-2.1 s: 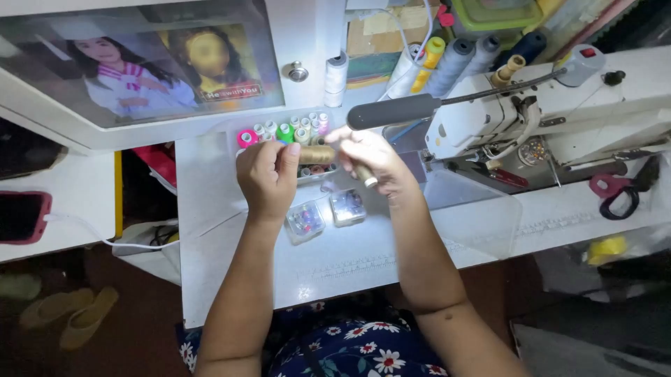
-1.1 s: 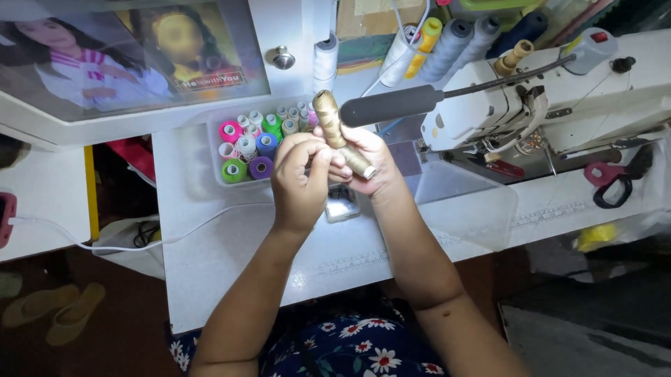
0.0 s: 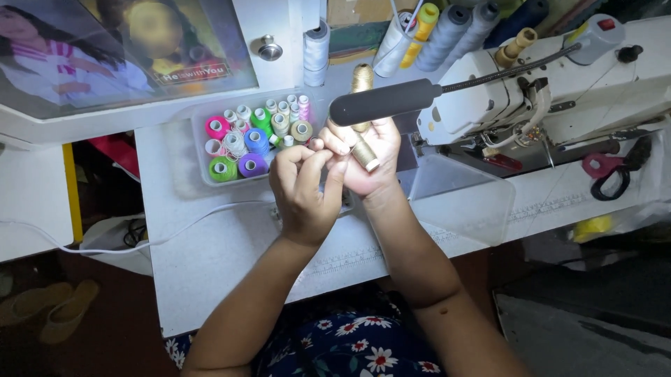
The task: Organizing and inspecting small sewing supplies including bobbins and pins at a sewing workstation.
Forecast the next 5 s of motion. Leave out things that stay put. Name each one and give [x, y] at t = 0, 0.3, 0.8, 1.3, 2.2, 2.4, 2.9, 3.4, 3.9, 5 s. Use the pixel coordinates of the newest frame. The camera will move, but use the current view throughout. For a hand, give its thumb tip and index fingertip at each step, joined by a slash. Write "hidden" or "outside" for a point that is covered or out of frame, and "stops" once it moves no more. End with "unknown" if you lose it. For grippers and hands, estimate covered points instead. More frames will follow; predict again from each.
large golden-brown thread spool: [362, 88] [364, 86] [367, 85] [367, 87] [366, 87] [367, 87] [369, 121] [367, 117] [368, 113] [370, 124]
slim tan thread spool with white core: [363, 152] [367, 151] [369, 151] [368, 152] [368, 150] [368, 150] [362, 159] [361, 159] [359, 160] [365, 167]
left hand: [342, 159]/[331, 154] [326, 163]/[332, 166] [323, 168]/[332, 174] [322, 170]/[331, 176] [323, 173]/[327, 178] [320, 171]/[326, 177] [314, 165]/[318, 171] [310, 166]/[314, 171] [310, 171]/[312, 176] [331, 204]/[328, 192]
right hand: [367, 106]/[363, 130] [374, 104]/[365, 127] [377, 107]/[364, 124] [377, 109]/[358, 120] [375, 106]/[355, 116] [375, 109]/[355, 118] [388, 115]/[363, 131] [384, 113]/[361, 133] [383, 112]/[358, 129] [380, 117]/[365, 135]

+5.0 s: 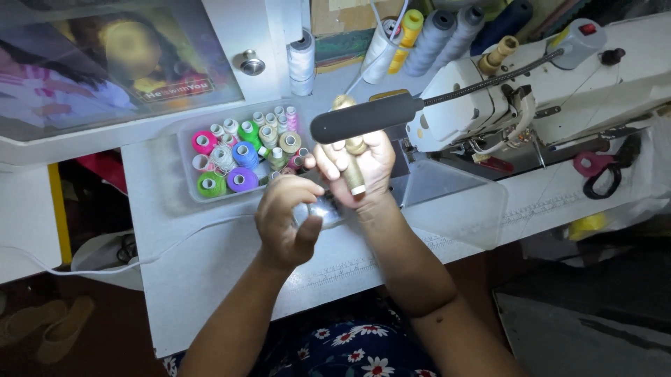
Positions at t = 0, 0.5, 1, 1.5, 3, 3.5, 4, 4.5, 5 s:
large golden-brown thread spool: [352, 136] [160, 228] outside [255, 281] stops
slim tan thread spool with white core: [353, 176] [323, 171] [295, 165] [268, 159] stops
small clear plastic bobbin case: [327, 212] [327, 212] [327, 212] [323, 210] [330, 207] [326, 212] [324, 212] [330, 204] [336, 200]
left hand: [317, 217]/[316, 204] [173, 217]/[148, 198] outside/[46, 365] [261, 269]/[243, 250] [316, 200]/[320, 195] [306, 205]/[304, 204] [304, 202]/[303, 199] [310, 187]/[312, 193] [227, 225]/[232, 223]
right hand: [365, 127]/[351, 145] [318, 159]/[301, 144] [255, 161]/[251, 139] [328, 231]/[327, 202] [340, 174]/[333, 169] [341, 183]/[338, 184] [340, 183]/[338, 184] [344, 176]/[342, 179] [340, 207]/[333, 193]

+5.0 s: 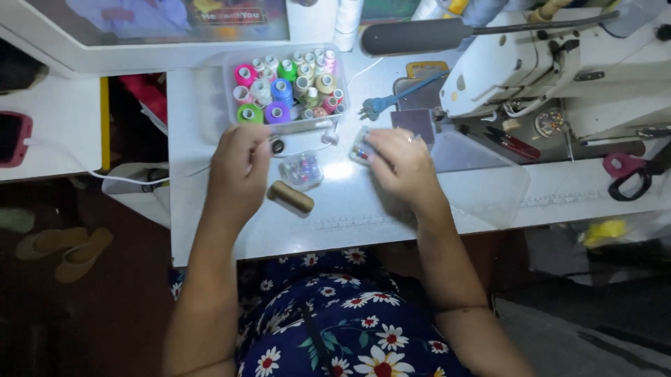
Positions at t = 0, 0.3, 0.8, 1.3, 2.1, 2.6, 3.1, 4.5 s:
large golden-brown thread spool: [290, 197] [290, 197] [290, 196] [335, 157] [345, 143] [366, 122] [385, 117] [389, 123]
small clear plastic bobbin case: [365, 148] [361, 150] [364, 162] stops
metal bobbin: [277, 147] [243, 186] [275, 219] [266, 160] [291, 135] [239, 153] outside [295, 168]
left hand: [265, 142]/[269, 142] [229, 186]/[236, 189] [265, 216]/[268, 220] [265, 157]/[267, 156] [286, 130]/[287, 132] [230, 147]/[233, 150] outside [288, 165]/[292, 171]
right hand: [368, 155]/[363, 140] [363, 177]/[360, 151] [309, 204]/[308, 191] [352, 158]/[339, 139] [357, 142]/[349, 126] [376, 129]/[374, 116] [405, 120]/[397, 108] [330, 169]/[325, 168]

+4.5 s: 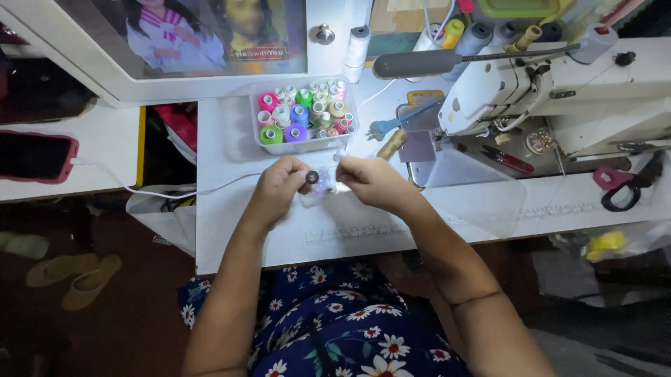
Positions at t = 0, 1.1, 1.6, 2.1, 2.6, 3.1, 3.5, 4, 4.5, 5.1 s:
metal bobbin: [311, 178] [324, 182] [342, 148] [327, 148] [320, 142] [313, 136] [307, 131] [328, 135] [326, 135] [334, 139]
left hand: [306, 174]/[309, 180] [317, 183]/[324, 166] [337, 149]/[344, 141] [324, 137]/[334, 139] [325, 142]/[332, 150] [329, 140]/[333, 141] [316, 129]/[316, 121] [320, 137]/[332, 120] [323, 139]/[328, 120] [333, 142]/[332, 130]
right hand: [342, 180]/[337, 179] [339, 187]/[342, 187] [347, 122]/[343, 128] [353, 128]/[355, 135] [350, 125]/[349, 133] [334, 145]/[331, 122] [340, 136]/[337, 140] [338, 131]/[335, 136] [341, 133]/[340, 138] [337, 137]/[339, 142]

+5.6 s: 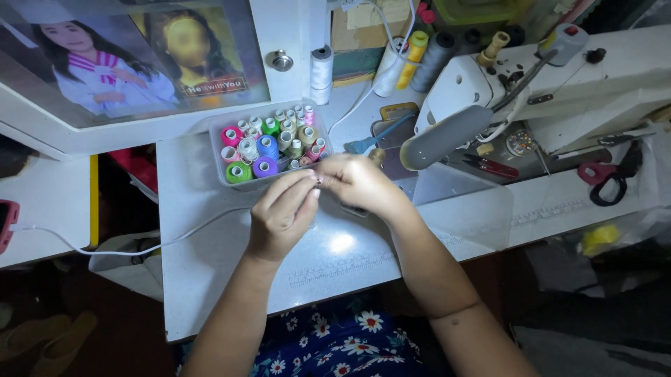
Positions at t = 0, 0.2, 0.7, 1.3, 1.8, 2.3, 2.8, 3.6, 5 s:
metal bobbin: [317, 181] [302, 173] [307, 178] [312, 180] [314, 178] [311, 178] [304, 175] [308, 177] [309, 176]
left hand: [316, 187]/[318, 179] [300, 180]/[301, 170] [304, 182]/[306, 170] [305, 181]/[315, 171] [318, 186]/[312, 169] [311, 183]/[309, 166] [303, 180]/[298, 168] [301, 180]/[303, 172] [303, 181]/[300, 175]
right hand: [314, 179]/[319, 183] [316, 196]/[325, 199] [324, 160]/[321, 166] [315, 160]/[311, 165] [317, 155]/[313, 157] [318, 153]/[317, 157] [317, 176]/[320, 180] stops

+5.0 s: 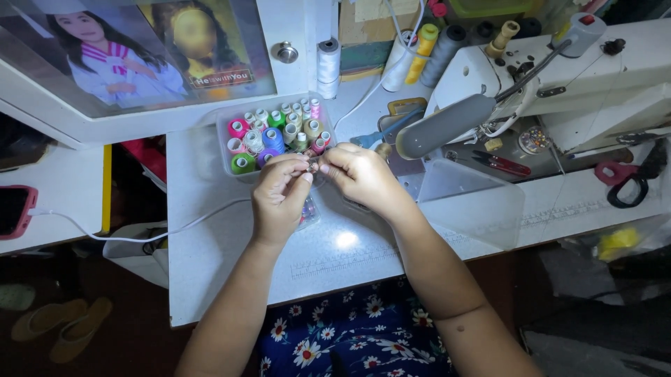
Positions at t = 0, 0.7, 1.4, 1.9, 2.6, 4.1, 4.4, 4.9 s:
metal bobbin: [313, 167] [310, 166] [310, 169] [308, 169] [298, 167] [305, 164] [312, 167] [324, 179]
left hand: [307, 172]/[305, 166] [309, 172]/[297, 149] [309, 175]/[298, 147] [305, 175]/[295, 154] [297, 174]/[280, 157] [304, 171]/[288, 156] [310, 175]/[302, 158] [325, 187]/[311, 172]
right hand: [320, 167]/[326, 171] [318, 175]/[322, 179] [316, 194]/[323, 197] [316, 199]/[324, 200] [320, 195]/[322, 194] [313, 149]/[311, 153] [319, 160]/[319, 166] [329, 152]/[332, 160]

